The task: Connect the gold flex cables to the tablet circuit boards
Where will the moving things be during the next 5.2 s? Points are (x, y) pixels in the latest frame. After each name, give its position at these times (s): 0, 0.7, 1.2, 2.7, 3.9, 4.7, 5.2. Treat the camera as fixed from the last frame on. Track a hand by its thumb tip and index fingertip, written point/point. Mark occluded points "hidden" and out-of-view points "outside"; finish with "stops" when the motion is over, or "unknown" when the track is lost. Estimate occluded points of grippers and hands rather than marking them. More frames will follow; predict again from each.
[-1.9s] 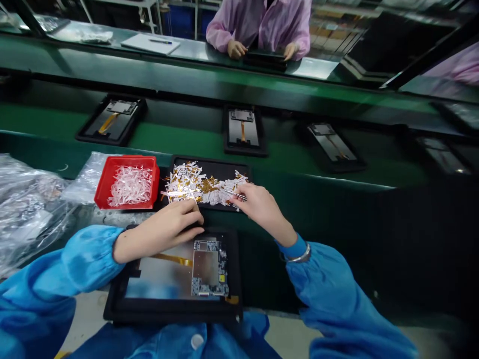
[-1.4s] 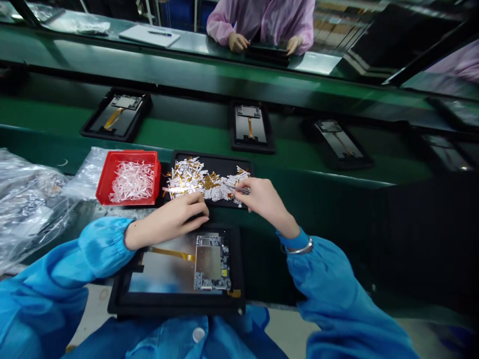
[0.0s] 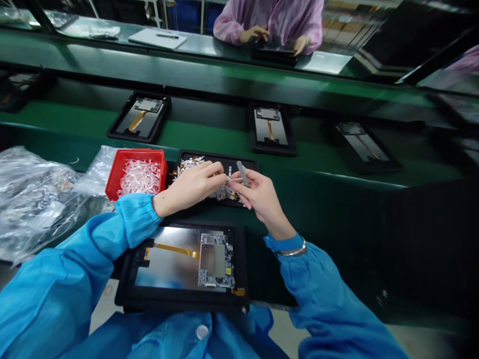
metal tweezers: (243, 175) (249, 177) (251, 180) (235, 227) (251, 212) stops
white and gold flex cable: (229, 177) (228, 178) (230, 181) (213, 231) (225, 232) stops
left hand: (224, 181)/(223, 187) (222, 177)/(214, 182) (226, 184)/(216, 191) (199, 226)/(203, 225) (213, 235)/(227, 229) (211, 244)/(221, 237) (213, 244)/(225, 236)
right hand: (224, 184)/(230, 181) (229, 184)/(240, 184) (230, 187)/(228, 179) (227, 231)/(218, 231) (233, 219)/(247, 213) stops

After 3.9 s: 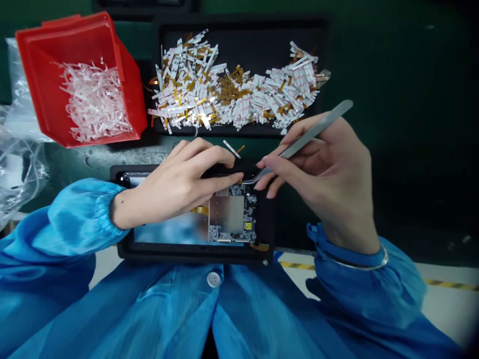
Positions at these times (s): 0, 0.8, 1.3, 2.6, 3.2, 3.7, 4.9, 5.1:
metal tweezers: (301, 142) (298, 141) (301, 142) (280, 283) (255, 293) (249, 285) (263, 266) (262, 264)
left hand: (220, 188)/(243, 176) (218, 201)/(234, 189) (221, 199)/(241, 186) (233, 185)/(240, 175) (239, 231)/(243, 232) (223, 226)/(228, 229) (218, 236)/(229, 235) (219, 237)/(229, 237)
right hand: (259, 159)/(289, 145) (254, 159)/(288, 145) (256, 162)/(288, 148) (255, 257)/(259, 263) (258, 267)/(247, 260) (253, 264)/(245, 257) (248, 252)/(246, 256) (247, 251)/(247, 257)

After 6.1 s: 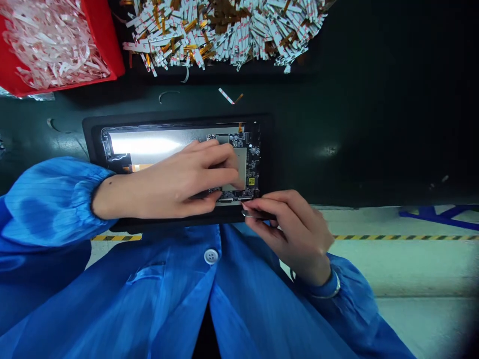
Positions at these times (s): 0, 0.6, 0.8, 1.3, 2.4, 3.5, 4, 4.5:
open tablet in black tray: (181, 172) (181, 172) (181, 172) (181, 172) (181, 172) hidden hidden outside
left hand: (221, 193)/(240, 192) (220, 195)/(240, 194) (221, 195)/(238, 195) (223, 199)/(237, 196) (231, 199)/(233, 205) unknown
right hand: (249, 207)/(249, 206) (246, 209)/(248, 206) (245, 211)/(249, 205) (247, 209)/(249, 204) (257, 221)/(252, 218) unknown

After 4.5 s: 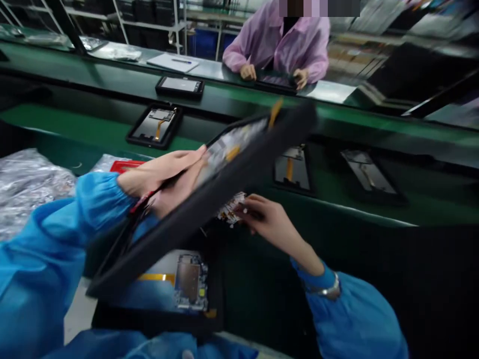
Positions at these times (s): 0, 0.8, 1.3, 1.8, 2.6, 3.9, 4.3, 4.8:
metal tweezers: hidden (223, 205) (222, 239) (221, 253) (215, 254) (241, 234) (244, 233) (245, 233)
open tablet in black tray: (206, 194) (169, 277) stops
white and gold flex cable: hidden (206, 215) (200, 235) (202, 248) (202, 249) (212, 250) stops
left hand: (211, 153)/(210, 171) (201, 227)/(197, 226) (199, 240)/(198, 244) (150, 213)/(141, 216) (186, 248)/(198, 245) (210, 244)/(208, 246) (212, 247)/(209, 245) (212, 249)/(208, 246)
right hand: (236, 213)/(232, 217) (204, 207)/(213, 212) (199, 240)/(198, 236) (214, 250)/(207, 249) (213, 251)/(206, 250) (225, 240)/(233, 238) stops

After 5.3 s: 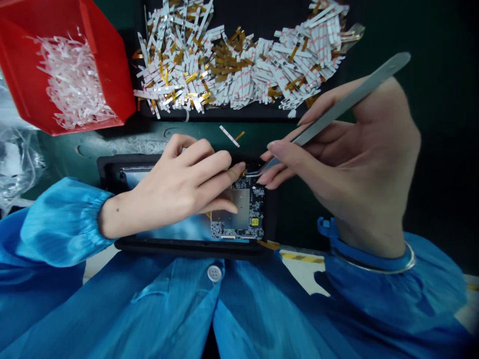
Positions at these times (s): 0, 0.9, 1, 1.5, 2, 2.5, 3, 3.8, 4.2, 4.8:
metal tweezers: (332, 115) (322, 119) (325, 117) (328, 115) (311, 212) (302, 265) (302, 278) (268, 278) (262, 274) (269, 260)
left hand: (238, 208)/(240, 167) (219, 194)/(242, 182) (217, 194)/(241, 183) (221, 200)/(242, 178) (217, 197)/(239, 185) (242, 172)/(244, 155) (253, 234)/(248, 235) (229, 229)/(223, 228) (229, 234)/(228, 233) (225, 231)/(236, 230)
right hand: (268, 147)/(305, 121) (266, 146)/(303, 128) (267, 146)/(301, 131) (263, 148)/(309, 133) unknown

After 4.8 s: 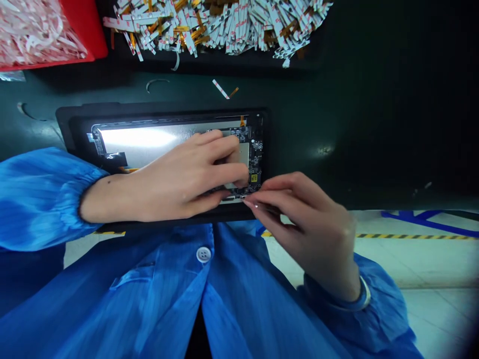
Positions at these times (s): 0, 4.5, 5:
white and gold flex cable: (222, 90) (222, 90) (207, 90)

